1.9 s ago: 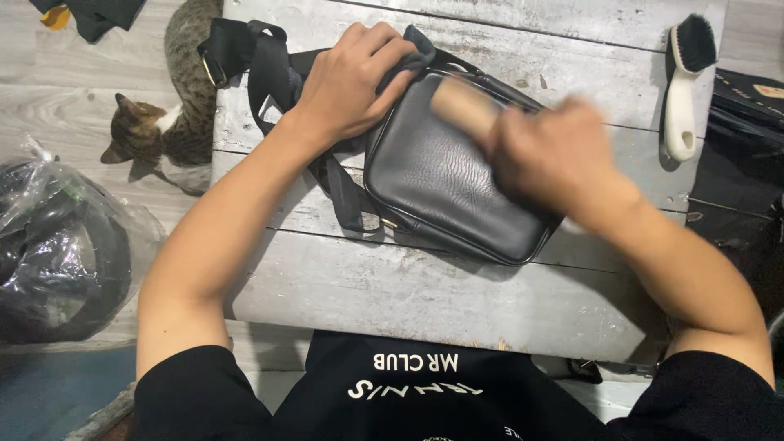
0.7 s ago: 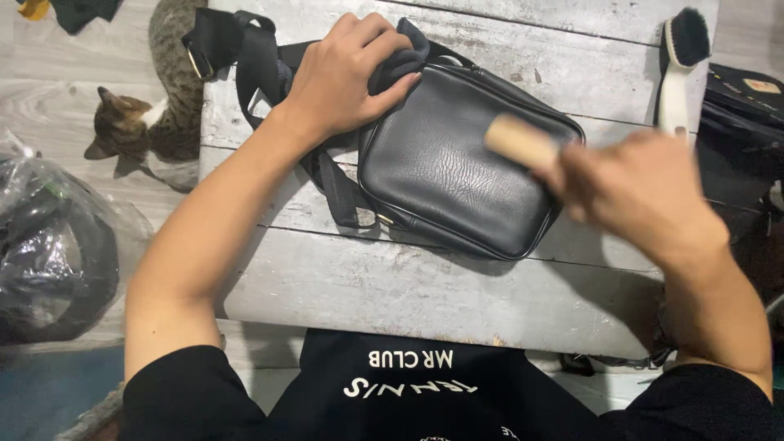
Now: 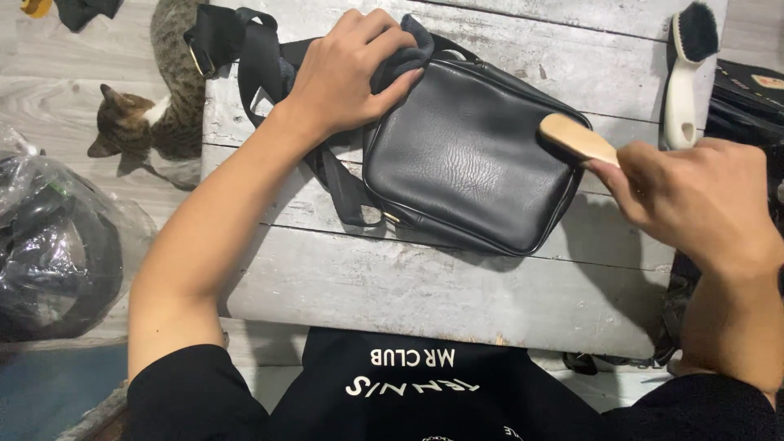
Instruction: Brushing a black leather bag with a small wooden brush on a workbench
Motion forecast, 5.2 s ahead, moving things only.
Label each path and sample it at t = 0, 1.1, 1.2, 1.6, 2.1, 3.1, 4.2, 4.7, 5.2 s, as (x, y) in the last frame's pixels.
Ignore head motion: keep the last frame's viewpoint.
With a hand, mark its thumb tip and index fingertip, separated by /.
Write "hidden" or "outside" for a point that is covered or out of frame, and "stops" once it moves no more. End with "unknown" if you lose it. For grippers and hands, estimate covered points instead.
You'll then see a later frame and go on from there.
small wooden brush: (593, 149) (509, 226) (542, 239) (416, 181) (439, 176) (447, 202) (516, 234) (535, 139) (422, 201)
right hand: (596, 163)/(643, 184) (514, 244)/(557, 245) (552, 262)/(592, 260) (411, 196)/(453, 194) (443, 190)/(482, 188) (452, 216)/(489, 213) (523, 254)/(566, 256) (534, 151)/(579, 170) (423, 215)/(465, 212)

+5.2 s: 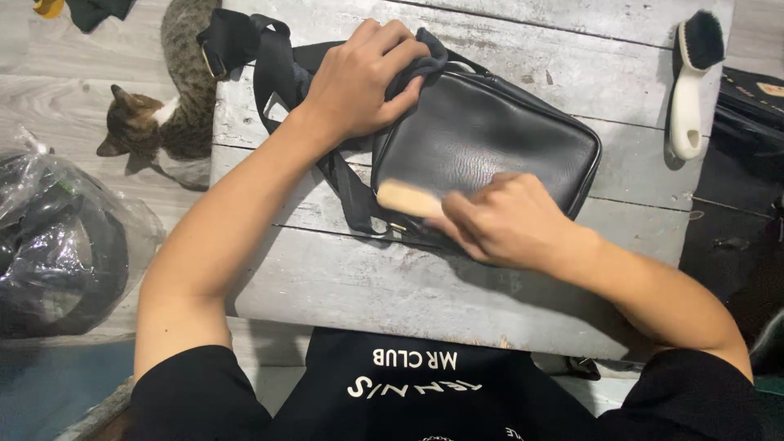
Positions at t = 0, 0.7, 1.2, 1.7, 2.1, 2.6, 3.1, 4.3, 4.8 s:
small wooden brush: (429, 206) (482, 125) (485, 123) (483, 125) (484, 126) (483, 126) (482, 121) (497, 146) (469, 213)
left hand: (419, 80)/(423, 56) (423, 75)/(421, 53) (424, 64)/(424, 44) (425, 66)/(426, 47) (425, 67)/(427, 48) (425, 73)/(427, 50) stops
right hand: (430, 220)/(471, 217) (483, 135)/(517, 150) (485, 134)/(521, 148) (486, 135)/(520, 149) (484, 135)/(520, 150) (482, 137)/(517, 147) (486, 134)/(514, 145) (499, 163)/(538, 181) (481, 210)/(522, 217)

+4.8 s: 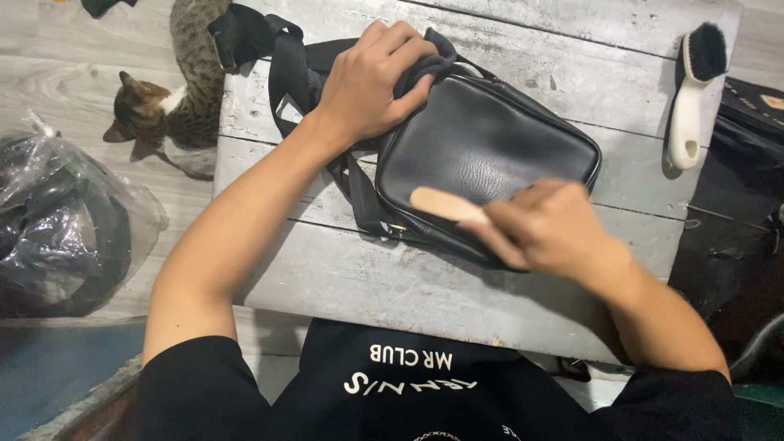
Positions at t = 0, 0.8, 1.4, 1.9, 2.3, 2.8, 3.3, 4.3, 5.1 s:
small wooden brush: (466, 213) (506, 147) (490, 154) (491, 153) (492, 153) (492, 154) (471, 205) (462, 214) (463, 218)
right hand: (477, 211)/(517, 220) (515, 159)/(553, 186) (492, 163)/(527, 177) (492, 163)/(528, 177) (491, 161)/(530, 178) (493, 162)/(530, 177) (473, 213)/(512, 222) (465, 226)/(507, 236) (461, 229)/(508, 240)

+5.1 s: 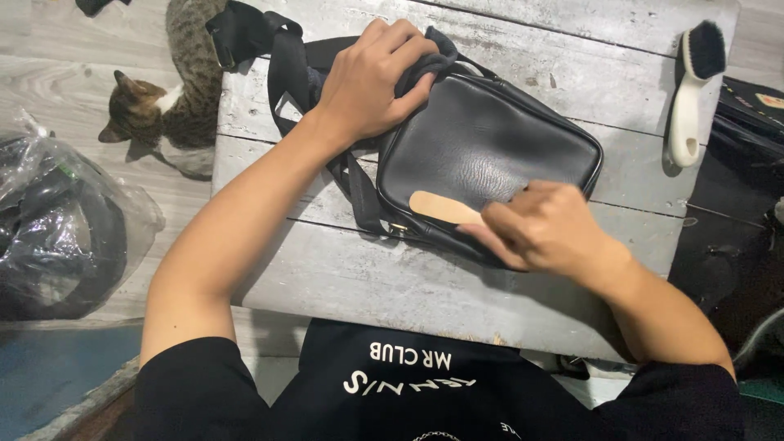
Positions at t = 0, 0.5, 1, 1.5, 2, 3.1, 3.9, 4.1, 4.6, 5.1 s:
small wooden brush: (464, 216) (503, 153) (520, 137) (469, 194) (463, 211) (490, 151) (490, 151) (490, 151) (495, 129) (488, 150)
right hand: (463, 227)/(510, 238) (504, 167)/(548, 186) (514, 152)/(556, 177) (473, 206)/(513, 216) (461, 219)/(513, 228) (481, 172)/(504, 112) (546, 139)/(573, 169) (520, 173)/(566, 206) (505, 144)/(512, 120) (498, 165)/(500, 141)

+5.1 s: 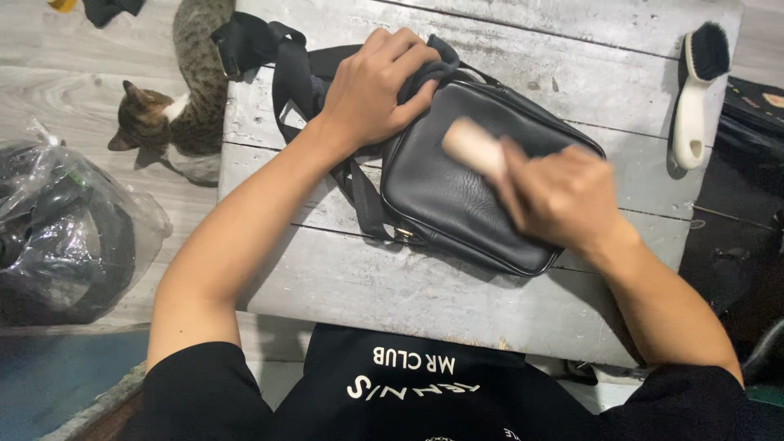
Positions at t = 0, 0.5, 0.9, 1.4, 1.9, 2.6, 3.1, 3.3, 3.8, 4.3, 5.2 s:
small wooden brush: (488, 156) (470, 213) (470, 221) (527, 105) (518, 114) (451, 152) (492, 88) (476, 162) (532, 108) (503, 134) (519, 169)
dark grey cloth: (432, 64) (432, 63) (434, 63) (430, 94) (376, 43) (381, 44) (381, 42) (400, 46) (402, 81) (395, 73) (403, 75)
left hand: (435, 83)/(434, 62) (433, 82)/(434, 63) (436, 83)/(434, 60) (466, 144)/(481, 129) (395, 79)/(400, 51) (399, 90)/(403, 63) (416, 72)/(402, 61) (426, 72)/(417, 56) (433, 114)/(423, 116) (417, 87)/(414, 72) (426, 94)/(412, 75)
right hand: (498, 171)/(500, 147) (475, 225)/(495, 220) (480, 234)/(498, 228) (537, 124)/(547, 124) (523, 131)/(538, 133) (470, 166)/(496, 155) (498, 105)/(540, 123) (484, 178)/(509, 173) (534, 126)/(562, 99) (502, 157)/(527, 149) (533, 182)/(568, 200)

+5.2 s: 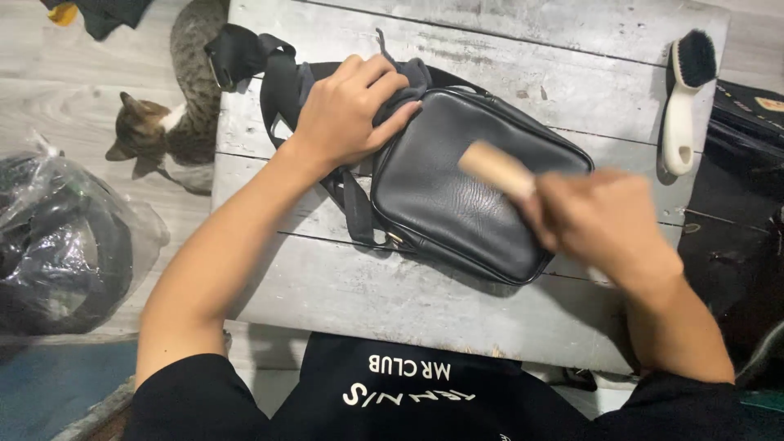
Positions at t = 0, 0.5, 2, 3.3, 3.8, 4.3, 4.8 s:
small wooden brush: (511, 178) (536, 148) (525, 138) (524, 173) (503, 224) (487, 209) (521, 133)
dark grey cloth: (394, 86) (492, 156) (389, 52) (390, 48) (389, 47) (390, 48) (420, 85)
black leather shoulder bag: (475, 184) (476, 184) (436, 175) (436, 173) (438, 170) (439, 172) (440, 185)
left hand: (417, 105)/(403, 85) (529, 217)/(520, 211) (398, 76)/(398, 57) (395, 73)/(392, 55) (394, 72)/(390, 56) (392, 76)/(390, 55) (441, 113)/(437, 111)
right hand: (525, 191)/(560, 208) (575, 125)/(589, 172) (530, 153)/(541, 146) (529, 193)/(550, 178) (541, 237)/(545, 251) (505, 224)/(528, 226) (528, 156)/(546, 167)

